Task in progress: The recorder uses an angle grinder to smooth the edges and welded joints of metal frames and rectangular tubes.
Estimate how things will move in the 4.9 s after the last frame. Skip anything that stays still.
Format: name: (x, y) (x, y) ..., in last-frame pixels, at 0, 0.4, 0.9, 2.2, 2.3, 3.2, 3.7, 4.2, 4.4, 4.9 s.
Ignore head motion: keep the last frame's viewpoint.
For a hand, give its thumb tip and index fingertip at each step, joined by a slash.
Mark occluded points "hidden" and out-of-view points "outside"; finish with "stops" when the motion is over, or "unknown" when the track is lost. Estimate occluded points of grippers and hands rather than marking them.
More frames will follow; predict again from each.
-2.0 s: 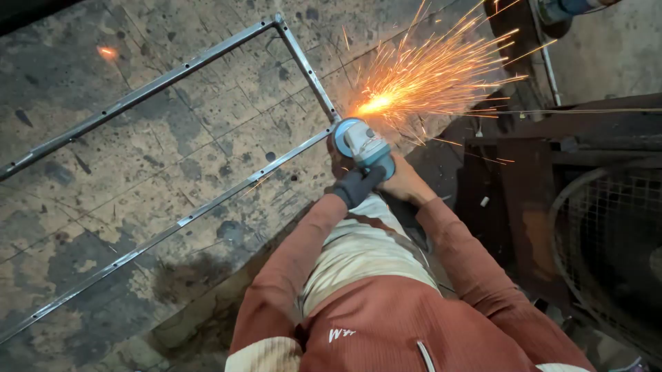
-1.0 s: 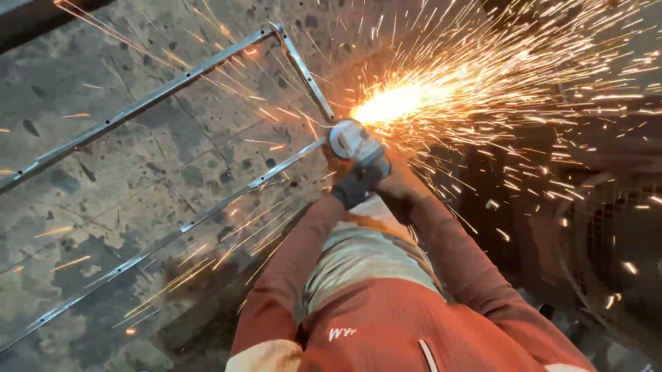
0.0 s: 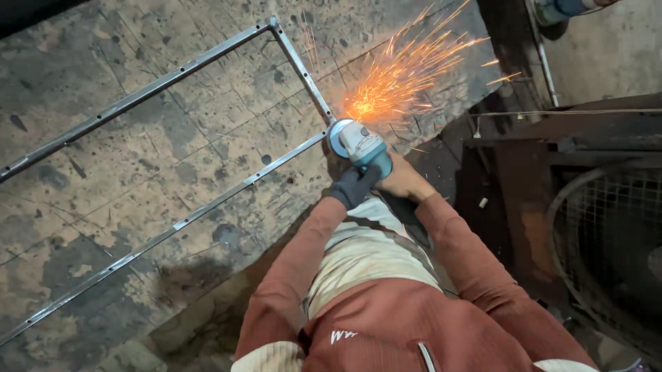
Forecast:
teal and silver angle grinder: (362, 147) (363, 148) (358, 147) (360, 157) (359, 146) (368, 154) (356, 148) (358, 147) (362, 156) (370, 160)
left hand: (378, 170)/(378, 172) (378, 170)/(381, 173) (373, 171)/(373, 165) (375, 169)/(374, 174) (376, 173)/(375, 175) (380, 175)/(379, 175) (373, 170)/(368, 173) (377, 170)/(371, 171) (379, 178)/(367, 177) (386, 183)/(380, 173)
right hand: (366, 186)/(370, 156) (366, 183)/(369, 151) (365, 181)/(367, 150) (363, 191)/(364, 153) (362, 182)/(364, 156) (372, 191)/(373, 167) (361, 188)/(361, 166) (364, 187)/(360, 168) (368, 193)/(363, 169) (373, 196)/(373, 169)

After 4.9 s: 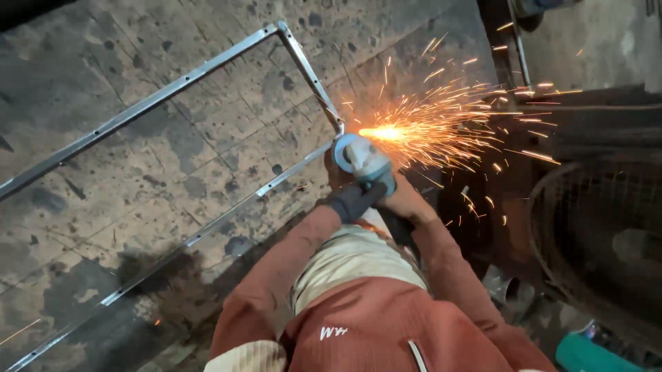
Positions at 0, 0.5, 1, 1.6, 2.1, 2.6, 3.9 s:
teal and silver angle grinder: (367, 165) (384, 153) (367, 153) (372, 146) (359, 104) (364, 104) (385, 184)
left hand: (383, 189)/(377, 178) (395, 180)/(384, 179) (384, 177)/(376, 176) (387, 167)/(372, 138) (370, 117)/(368, 117) (376, 117)/(381, 121) (394, 202)/(394, 209)
right hand: (370, 202)/(370, 175) (382, 188)/(385, 168) (370, 187)/(376, 158) (373, 179)/(372, 149) (369, 136)/(376, 111) (371, 138)/(379, 109) (383, 221)/(387, 196)

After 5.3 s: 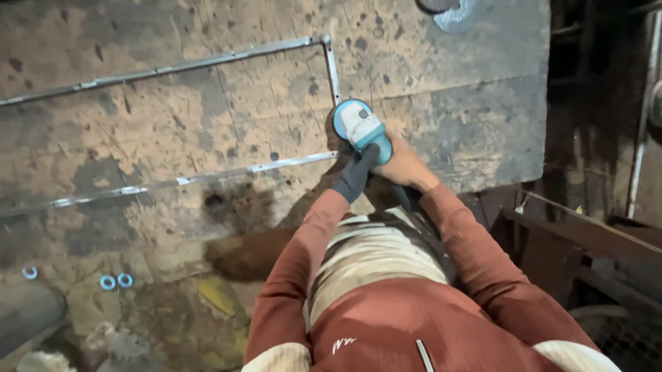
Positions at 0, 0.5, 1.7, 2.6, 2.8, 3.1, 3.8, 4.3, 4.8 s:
teal and silver angle grinder: (364, 132) (364, 67) (360, 51) (362, 55) (359, 56) (354, 49) (354, 50) (357, 53) (361, 61)
left hand: (375, 148)/(376, 139) (367, 73)/(367, 76) (371, 65)/(376, 70) (371, 65)/(377, 59) (366, 68)/(369, 62) (361, 57)/(369, 60) (367, 60)/(366, 49) (366, 63)/(360, 41) (379, 57)/(383, 50)
right hand: (369, 169)/(375, 133) (357, 90)/(370, 66) (358, 87)/(366, 62) (359, 82)/(373, 59) (361, 91)/(378, 60) (351, 80)/(361, 54) (353, 79)/(362, 65) (362, 85)/(367, 68) (358, 76)/(363, 63)

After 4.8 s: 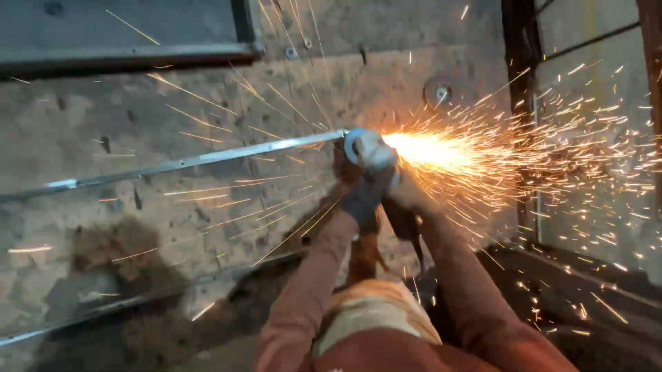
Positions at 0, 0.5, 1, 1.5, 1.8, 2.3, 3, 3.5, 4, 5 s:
teal and silver angle grinder: (378, 158) (379, 148) (376, 149) (377, 145) (377, 148) (376, 154) (379, 152) (378, 147) (376, 145) (366, 150)
left hand: (392, 155)/(394, 148) (390, 157)/(391, 149) (386, 157)/(384, 154) (390, 156)/(385, 155) (390, 156)/(384, 155) (389, 162)/(386, 153) (393, 163)/(393, 161) (389, 158)/(387, 147) (388, 155)/(391, 149) (374, 157)/(378, 158)
right hand: (380, 174)/(381, 160) (378, 177)/(381, 162) (374, 179)/(378, 159) (375, 178)/(378, 162) (376, 175)/(377, 164) (376, 181)/(375, 157) (379, 185)/(384, 163) (376, 181)/(381, 158) (372, 181)/(375, 153) (367, 179)/(371, 157)

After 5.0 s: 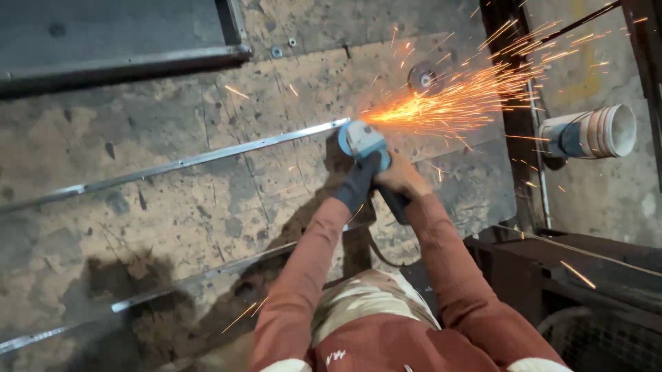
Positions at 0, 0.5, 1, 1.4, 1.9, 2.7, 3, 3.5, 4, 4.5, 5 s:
teal and silver angle grinder: (369, 148) (373, 147) (380, 149) (380, 160) (412, 182) (443, 243) (459, 265) (460, 290) (458, 314) (466, 317) (455, 302)
rectangular metal frame: (180, 163) (180, 163) (180, 163) (180, 163) (180, 163) (140, 175) (194, 301) (238, 347) (254, 350) (269, 296) (272, 280)
left hand: (377, 155)/(381, 156) (374, 148)/(379, 148) (379, 148)/(382, 153) (388, 165)/(390, 158) (389, 196)/(386, 189) (244, 176)/(227, 172) (275, 296)/(269, 288) (309, 324)/(306, 313) (304, 297)/(302, 282) (334, 251)/(330, 236) (333, 245)/(326, 227)
right hand: (370, 177)/(374, 155) (374, 179)/(378, 155) (378, 174)/(383, 154) (377, 181)/(382, 170) (398, 202)/(408, 187) (418, 258)/(428, 247) (428, 281)/(439, 272) (431, 311)/(441, 291) (437, 346)/(444, 322) (441, 345)/(446, 324) (430, 331)/(437, 312)

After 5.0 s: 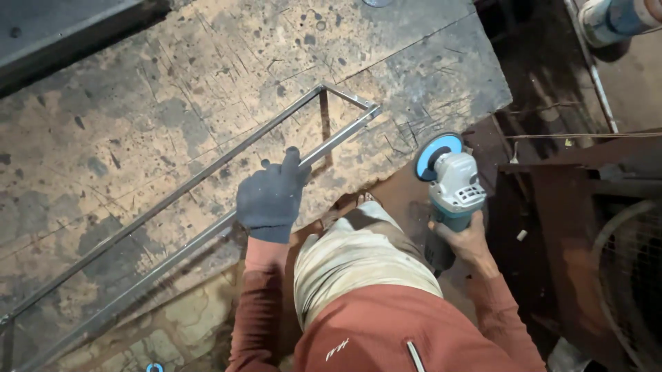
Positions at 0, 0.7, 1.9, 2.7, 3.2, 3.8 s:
teal and silver angle grinder: (455, 192) (405, 181) (396, 181) (400, 183) (386, 190) (384, 185)
left hand: (306, 168)/(292, 151) (303, 158)/(289, 143) (310, 160)/(302, 149) (305, 156)/(293, 147) (304, 151)/(291, 142) (307, 156)/(293, 146)
right hand: (432, 225)/(438, 206) (399, 219)/(398, 198) (391, 217)/(394, 195) (397, 222)/(402, 192) (386, 228)/(387, 199) (384, 225)/(382, 201)

